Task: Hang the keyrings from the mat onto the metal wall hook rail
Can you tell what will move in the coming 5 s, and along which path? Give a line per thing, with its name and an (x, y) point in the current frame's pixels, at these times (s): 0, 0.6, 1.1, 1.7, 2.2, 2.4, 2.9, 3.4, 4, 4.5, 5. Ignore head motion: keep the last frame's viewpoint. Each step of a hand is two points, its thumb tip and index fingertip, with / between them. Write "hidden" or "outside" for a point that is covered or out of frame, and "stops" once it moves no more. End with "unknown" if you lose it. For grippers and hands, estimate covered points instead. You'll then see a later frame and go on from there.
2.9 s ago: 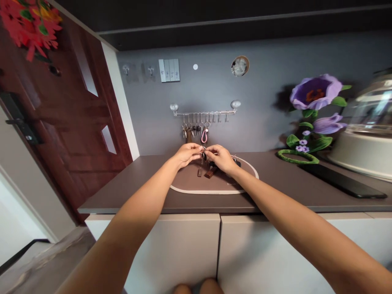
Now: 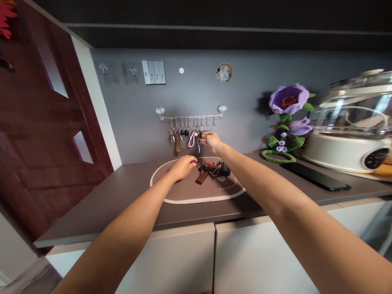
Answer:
keyring with black fob and brown leather strap: (202, 176) (202, 176) (202, 175) (202, 172) (201, 170) (200, 168) (198, 166) (198, 163) (205, 143) stops
left hand: (196, 163)/(198, 162) (195, 163)/(197, 162) (196, 164)/(199, 163) (196, 160)/(198, 159) (197, 154)/(199, 154) (198, 151)/(198, 152) (195, 146)/(195, 147) (193, 144)/(193, 142) (192, 149)/(193, 150) (192, 151)/(195, 152) (192, 151)/(195, 153)
right hand: (202, 136)/(202, 134) (202, 152)/(202, 152) (203, 165)/(205, 166) (203, 157)/(203, 160) (199, 149)/(201, 153) (199, 147)/(200, 150) (199, 146)/(198, 148) (200, 143)/(200, 144) (206, 125)/(206, 126) (206, 123)/(206, 123) (206, 127)/(205, 128)

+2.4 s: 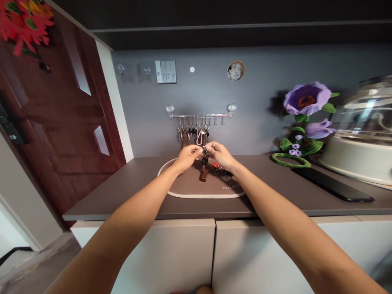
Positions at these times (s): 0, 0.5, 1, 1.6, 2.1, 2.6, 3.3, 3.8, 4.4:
keyring with black fob and brown leather strap: (204, 167) (202, 164) (202, 161) (210, 142) (210, 138) (210, 140) (211, 138) stops
left hand: (204, 150)/(204, 151) (201, 145)/(201, 146) (199, 143)/(199, 141) (198, 148)/(199, 148) (198, 150)/(201, 150) (198, 150)/(201, 151) (200, 154)/(204, 156) (203, 157)/(206, 158) (209, 159)/(210, 158)
right hand: (205, 146)/(206, 149) (205, 145)/(204, 147) (206, 142)/(206, 143) (214, 124)/(213, 126) (214, 123)/(213, 123) (214, 127)/(213, 128) (214, 133)/(214, 131) (215, 139)/(215, 136) (230, 162)/(227, 160)

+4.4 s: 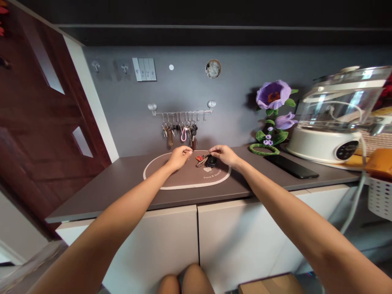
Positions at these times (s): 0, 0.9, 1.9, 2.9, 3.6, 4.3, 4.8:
keyring with black and green car remote: (209, 161) (209, 159) (212, 143) (204, 149) (199, 152) (196, 141) (200, 130)
left hand: (192, 152)/(193, 152) (198, 151)/(199, 151) (204, 152)/(204, 152) (191, 139)/(193, 139) (193, 138)/(194, 139) (186, 134)/(187, 132) (184, 136)/(184, 134)
right hand: (211, 154)/(209, 152) (213, 159)/(206, 156) (215, 142)/(217, 143) (209, 151)/(212, 142) (199, 142)/(197, 142) (197, 130)/(197, 132) (202, 119)/(201, 121)

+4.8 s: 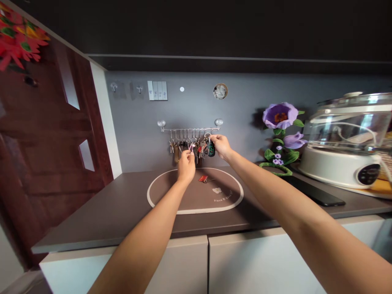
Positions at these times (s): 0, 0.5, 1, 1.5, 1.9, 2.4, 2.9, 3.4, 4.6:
keyring with red tag: (203, 178) (203, 178) (203, 178) (203, 178) (203, 178) (205, 179) (204, 176) (203, 172) (214, 165)
left hand: (192, 153)/(191, 152) (189, 154)/(190, 153) (189, 154)/(190, 153) (191, 156)/(191, 154) (201, 168)/(202, 167) (205, 180)/(207, 181) (203, 173)/(204, 176) (203, 164)/(203, 165) (203, 164)/(203, 164)
right hand: (209, 137)/(209, 139) (209, 137)/(207, 138) (208, 140)/(208, 141) (211, 143)/(212, 141) (206, 169)/(206, 170) (207, 178)/(207, 179) (206, 177)/(205, 176) (207, 170)/(205, 168) (215, 157)/(216, 159)

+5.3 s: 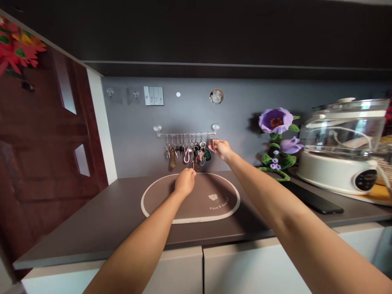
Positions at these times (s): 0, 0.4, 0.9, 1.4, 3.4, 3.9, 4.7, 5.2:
keyring with small silver tag: (192, 154) (192, 154) (192, 154) (192, 154) (190, 153) (194, 141) (182, 191) (181, 193)
keyring with black fob and brown leather strap: (196, 155) (196, 155) (196, 155) (196, 155) (193, 154) (196, 142) (193, 188) (192, 185)
keyring with black and green car remote: (205, 154) (205, 154) (205, 154) (205, 154) (197, 154) (198, 141) (210, 184) (208, 183)
keyring with red tag: (213, 145) (212, 145) (211, 149) (210, 150) (200, 152) (202, 135) (207, 170) (210, 175)
keyring with pink loop strap: (187, 155) (187, 155) (187, 155) (187, 155) (187, 154) (192, 144) (175, 186) (170, 188)
keyring with rounded tan fob: (173, 158) (173, 158) (173, 158) (173, 158) (179, 153) (184, 140) (166, 193) (162, 195)
keyring with silver keys: (167, 152) (167, 152) (167, 152) (167, 152) hidden hidden (163, 178) (156, 187)
keyring with black-headed keys: (179, 150) (179, 150) (179, 150) (179, 150) (183, 151) (188, 139) (173, 182) (170, 183)
left hand: (194, 173)/(196, 177) (194, 173)/(195, 176) (193, 173)/(196, 176) (197, 165)/(183, 147) (171, 141)/(181, 145) (180, 131)/(185, 126) (166, 177)/(166, 174) (158, 182)/(163, 175)
right hand: (211, 142)/(212, 141) (211, 143)/(211, 141) (209, 146)/(210, 145) (209, 154)/(215, 141) (204, 144)/(193, 146) unknown

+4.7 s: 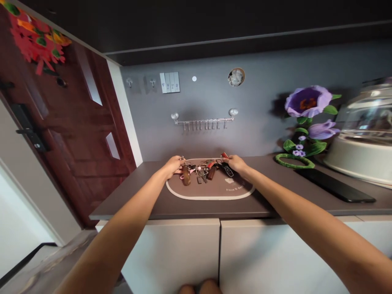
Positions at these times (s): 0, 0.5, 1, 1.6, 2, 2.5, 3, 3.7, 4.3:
keyring with red tag: (224, 156) (228, 161) (227, 164) (227, 167) stops
keyring with silver keys: (183, 163) (177, 170) (176, 170) (176, 170) (175, 170) (175, 170) (176, 169) (174, 161) (171, 161)
left hand: (186, 162)/(186, 159) (179, 166)/(183, 160) (176, 157)/(175, 177) (177, 160)/(176, 179) (179, 154)/(178, 155) (176, 163)/(177, 164) (173, 172)/(175, 171) (173, 155)/(175, 158) (173, 152)/(173, 156)
right hand: (222, 158)/(224, 161) (229, 167)/(223, 161) (213, 156)/(220, 179) (217, 156)/(221, 178) (192, 151)/(190, 153) (182, 160)/(179, 161) (182, 165)/(180, 166) (181, 163)/(179, 161) (177, 162)/(178, 156)

